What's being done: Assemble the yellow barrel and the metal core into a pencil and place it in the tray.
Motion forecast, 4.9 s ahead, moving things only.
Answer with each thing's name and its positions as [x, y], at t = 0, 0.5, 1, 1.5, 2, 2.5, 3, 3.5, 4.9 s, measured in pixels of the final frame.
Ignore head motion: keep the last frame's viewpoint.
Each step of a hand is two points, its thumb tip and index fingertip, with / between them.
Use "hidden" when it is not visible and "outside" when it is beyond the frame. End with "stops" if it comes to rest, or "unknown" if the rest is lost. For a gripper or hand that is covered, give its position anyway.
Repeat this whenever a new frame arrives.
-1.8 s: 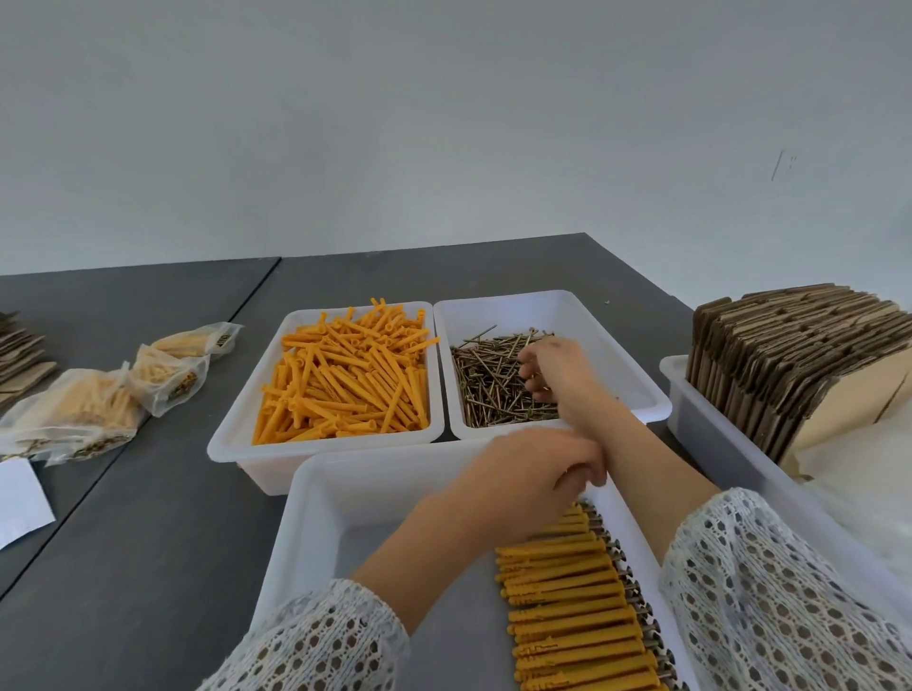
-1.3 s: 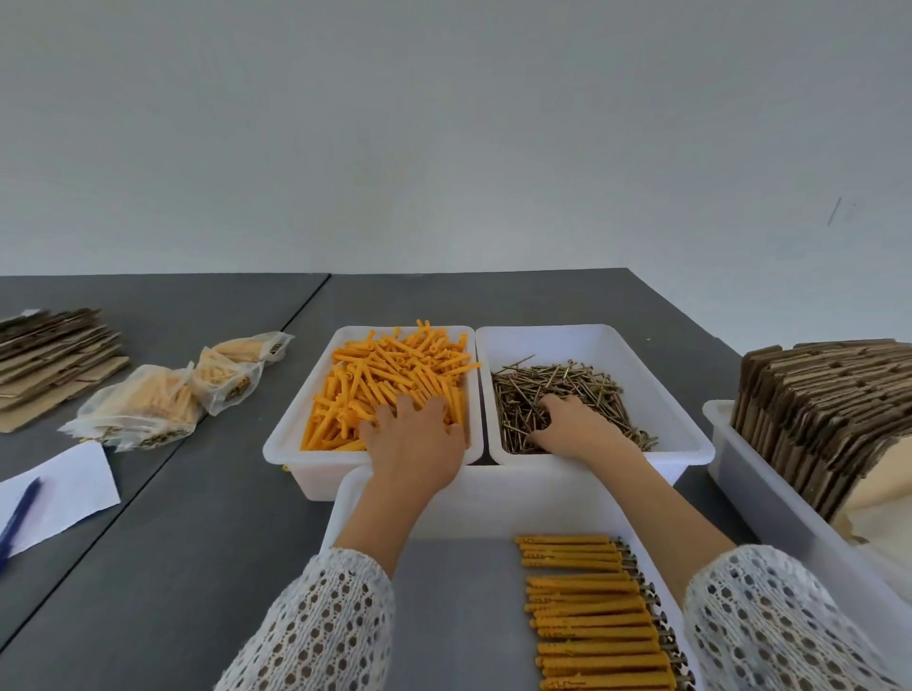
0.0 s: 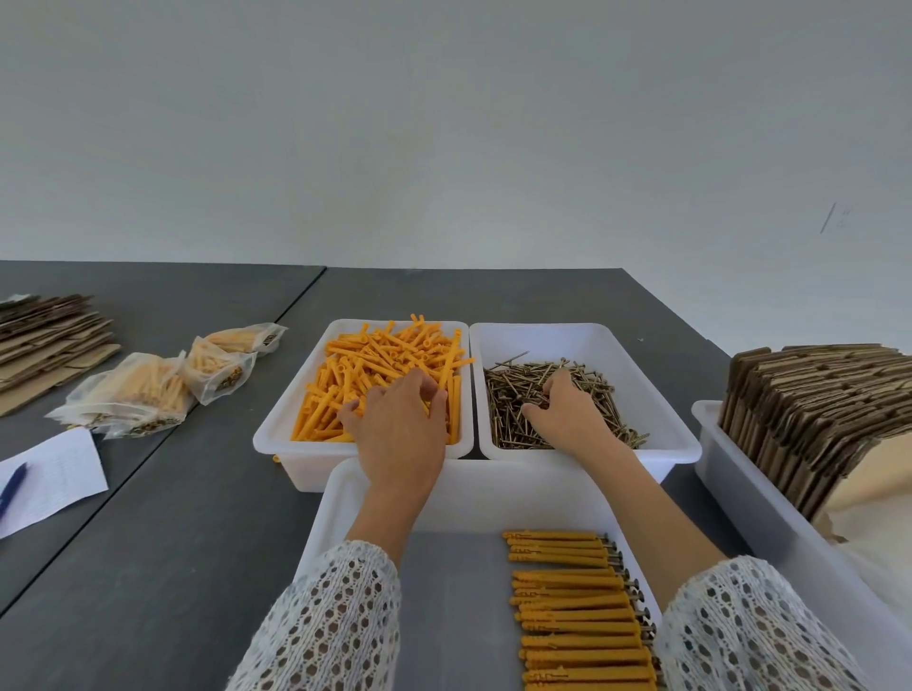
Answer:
yellow plastic barrel: hidden [495, 397] [490, 400] [486, 400] [544, 418] hidden hidden hidden hidden
metal screw core: hidden [569, 365] [577, 381] [534, 372] [574, 378] hidden hidden hidden hidden
left hand: [435, 385]/[433, 392] [476, 405]/[474, 403] [473, 406]/[468, 408] [476, 402]/[474, 405] [546, 416]/[552, 422] [564, 531]/[565, 534] [570, 532]/[574, 540] [572, 567]/[584, 565] [457, 392]/[457, 391]
right hand: [527, 402]/[547, 387] [574, 365]/[550, 370] [581, 367]/[566, 365] [550, 362]/[530, 368] [597, 358]/[567, 367] [596, 389]/[583, 378] [584, 388]/[574, 381] [584, 388]/[573, 381] [544, 379]/[535, 387]

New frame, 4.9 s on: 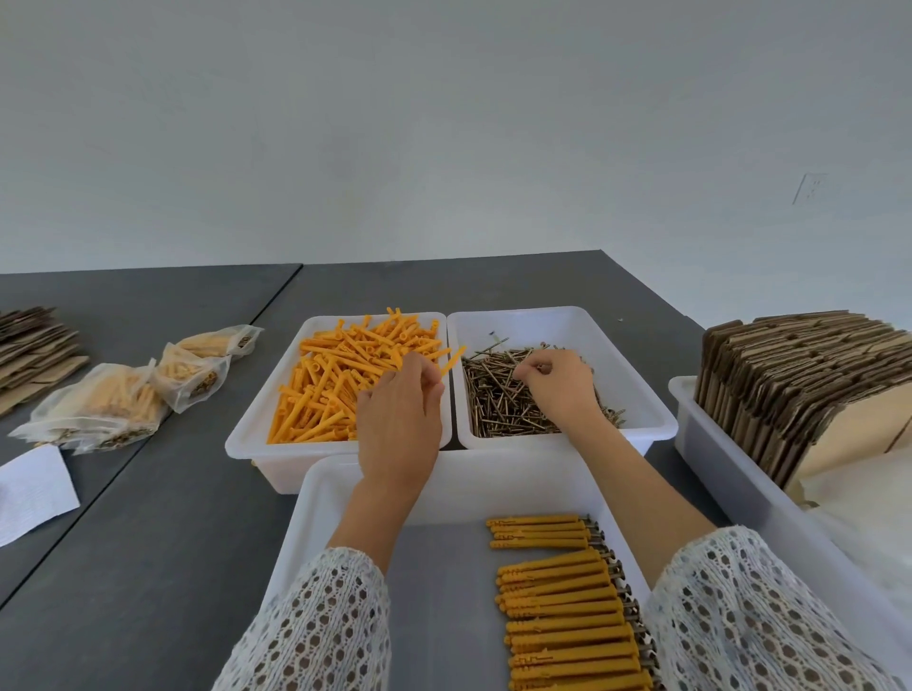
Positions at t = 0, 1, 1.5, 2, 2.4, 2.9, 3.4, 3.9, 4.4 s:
yellow plastic barrel: [446, 366] [465, 376] [478, 380] [525, 385] [570, 512] hidden hidden hidden hidden
metal screw core: hidden [516, 341] [519, 347] [546, 366] [584, 504] hidden hidden hidden hidden
left hand: [432, 383]/[433, 383] [468, 381]/[465, 395] [474, 382]/[464, 396] [529, 390]/[505, 415] [568, 511]/[539, 512] [575, 522]/[579, 531] [478, 377]/[489, 383] [408, 412]/[411, 419] [436, 382]/[436, 359]
right hand: [521, 365]/[512, 374] [519, 330]/[505, 342] [521, 334]/[506, 348] [577, 332]/[542, 351] [580, 350]/[561, 353] [568, 351]/[548, 354] [522, 384]/[524, 380] [525, 425]/[526, 426] [525, 400]/[518, 409]

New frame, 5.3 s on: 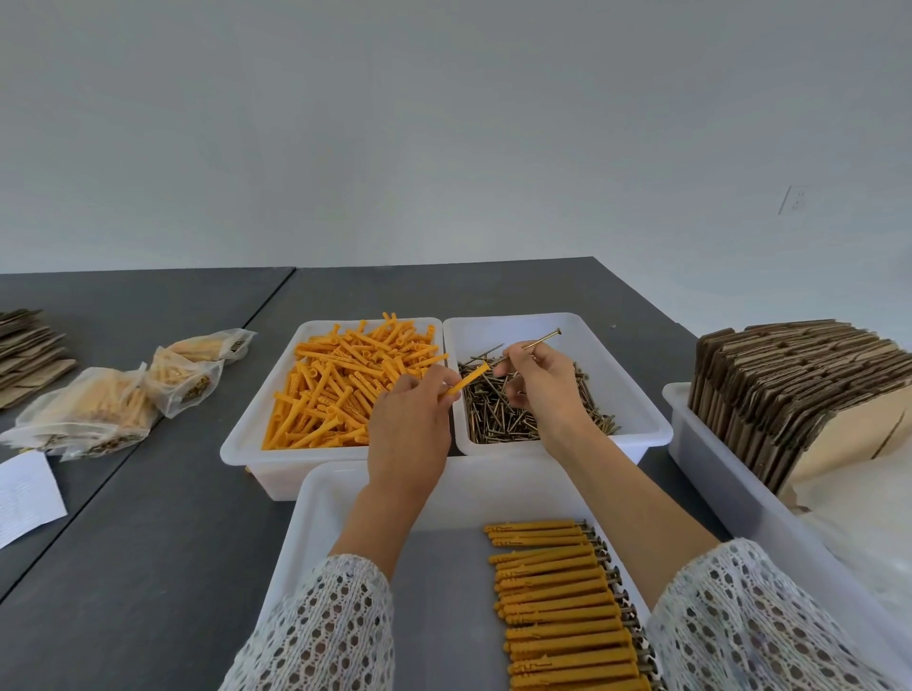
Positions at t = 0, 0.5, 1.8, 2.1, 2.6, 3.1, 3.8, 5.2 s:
metal screw core: [527, 346] [496, 346] hidden hidden hidden hidden hidden hidden
yellow plastic barrel: hidden hidden hidden hidden hidden hidden [436, 376] [458, 382]
metal screw core: hidden hidden hidden hidden hidden [560, 378] [517, 359] [488, 360]
left hand: [446, 388]/[454, 381] [452, 390]/[451, 383] [555, 515]/[562, 526] [559, 521]/[562, 530] [417, 384]/[417, 387] [412, 405]/[418, 418] [432, 384]/[432, 369] [451, 389]/[453, 391]
right hand: [514, 348]/[501, 356] [479, 346]/[470, 347] [581, 352]/[555, 361] [571, 361]/[550, 365] [522, 414]/[542, 415] [541, 415]/[547, 422] [526, 336]/[510, 360] [502, 337]/[477, 352]

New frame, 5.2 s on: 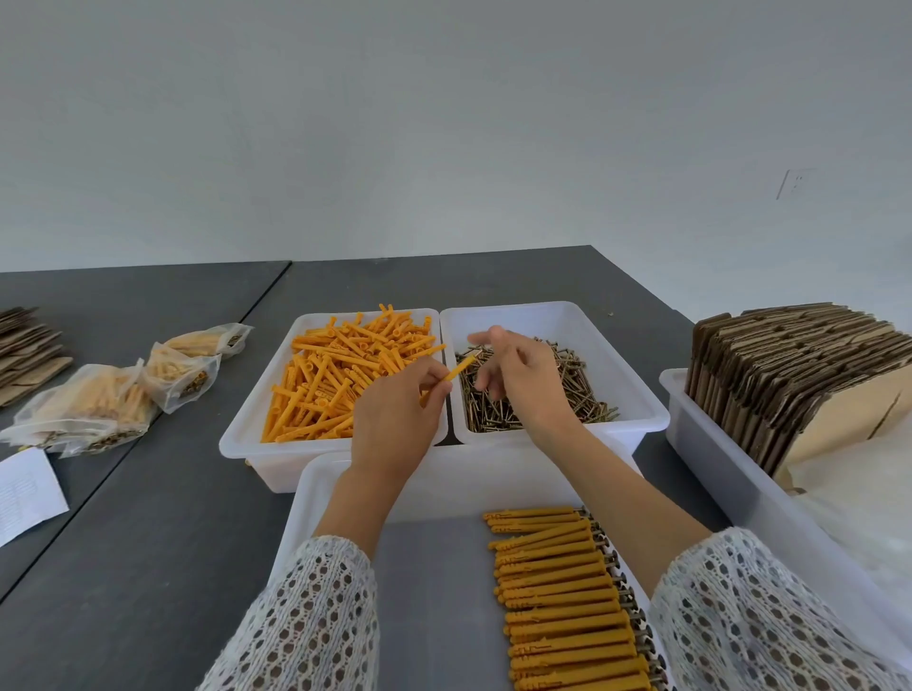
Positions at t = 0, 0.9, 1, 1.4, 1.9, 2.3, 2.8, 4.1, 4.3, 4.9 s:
metal screw core: hidden hidden hidden hidden hidden hidden hidden [518, 346] [519, 346] [486, 364]
left hand: [448, 379]/[450, 380] [533, 495]/[542, 493] [537, 495]/[544, 497] [547, 494]/[555, 500] [553, 503]/[564, 506] [562, 433]/[562, 446] [382, 417]/[362, 394] [477, 391]/[462, 400] [476, 389]/[462, 400] [472, 385]/[457, 397]
right hand: [498, 326]/[474, 341] [579, 348]/[550, 347] [578, 347]/[549, 348] [576, 345]/[545, 350] [565, 353]/[539, 354] [544, 377]/[546, 391] [543, 404]/[533, 412] [534, 331]/[528, 334] [540, 329]/[534, 330] [502, 338]/[498, 344]

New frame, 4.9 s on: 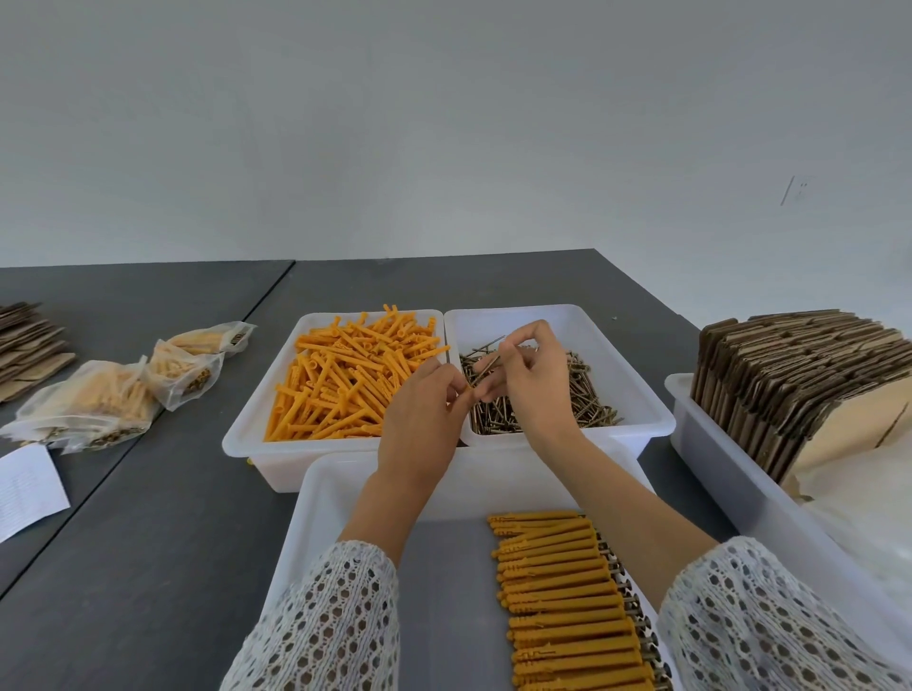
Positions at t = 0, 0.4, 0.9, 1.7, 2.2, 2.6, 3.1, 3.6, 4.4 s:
metal screw core: [492, 366] [541, 421] [605, 493] hidden hidden hidden hidden hidden hidden
yellow plastic barrel: hidden hidden hidden hidden hidden [443, 394] [453, 382] [463, 370] [465, 389]
metal screw core: hidden hidden hidden hidden hidden [540, 350] [535, 358] [553, 361] [525, 367]
left hand: [477, 387]/[462, 399] [551, 386]/[533, 395] [573, 495]/[583, 486] [420, 412]/[405, 407] [437, 377]/[441, 392] [434, 395]/[455, 385] [406, 332]/[422, 329] [420, 365]/[438, 356] [446, 377]/[452, 373]
right hand: [508, 340]/[504, 347] [598, 343]/[564, 356] [592, 349]/[564, 356] [527, 412]/[538, 421] [536, 388]/[534, 395] [547, 343]/[540, 350] [542, 342]/[544, 340] [557, 356]/[568, 347] [554, 352]/[563, 348]

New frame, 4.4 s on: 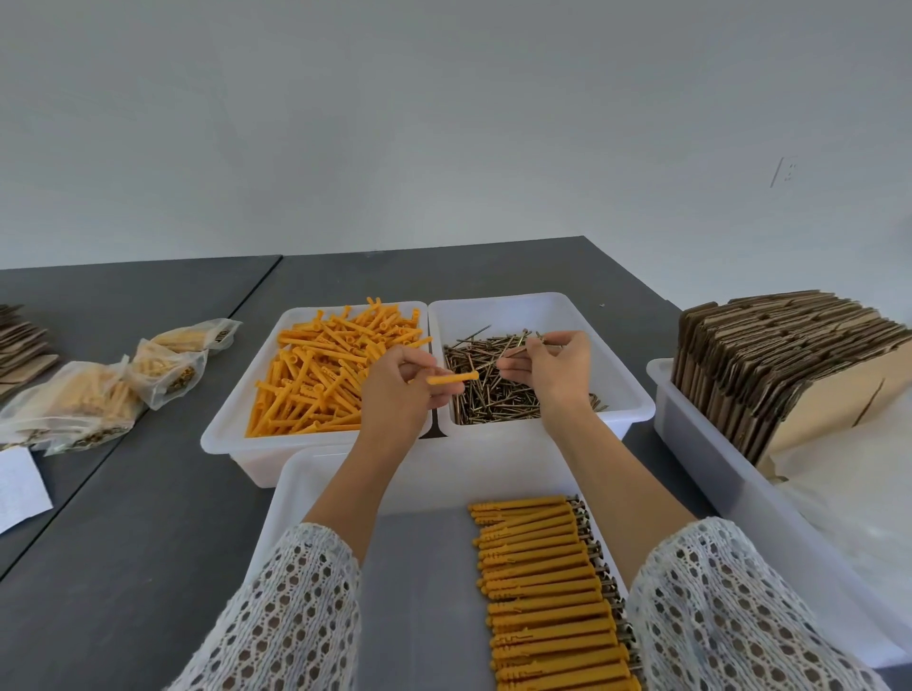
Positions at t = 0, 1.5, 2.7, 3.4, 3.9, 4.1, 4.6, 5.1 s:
yellow plastic barrel: [445, 379] [477, 371] [460, 387] hidden hidden hidden hidden hidden
metal screw core: [506, 356] [522, 350] [497, 365] [530, 434] hidden hidden hidden hidden
left hand: [425, 368]/[431, 364] [474, 370]/[483, 356] [452, 379]/[472, 372] [524, 430]/[533, 426] [543, 544]/[559, 533] [545, 574]/[558, 533] [548, 562]/[555, 546] [398, 389]/[384, 382]
right hand: [534, 340]/[543, 336] [562, 338]/[568, 333] [530, 345]/[531, 334] [524, 338]/[518, 337] [523, 335]/[520, 334] [525, 336]/[524, 333] [515, 337]/[513, 334] [522, 340]/[521, 337]

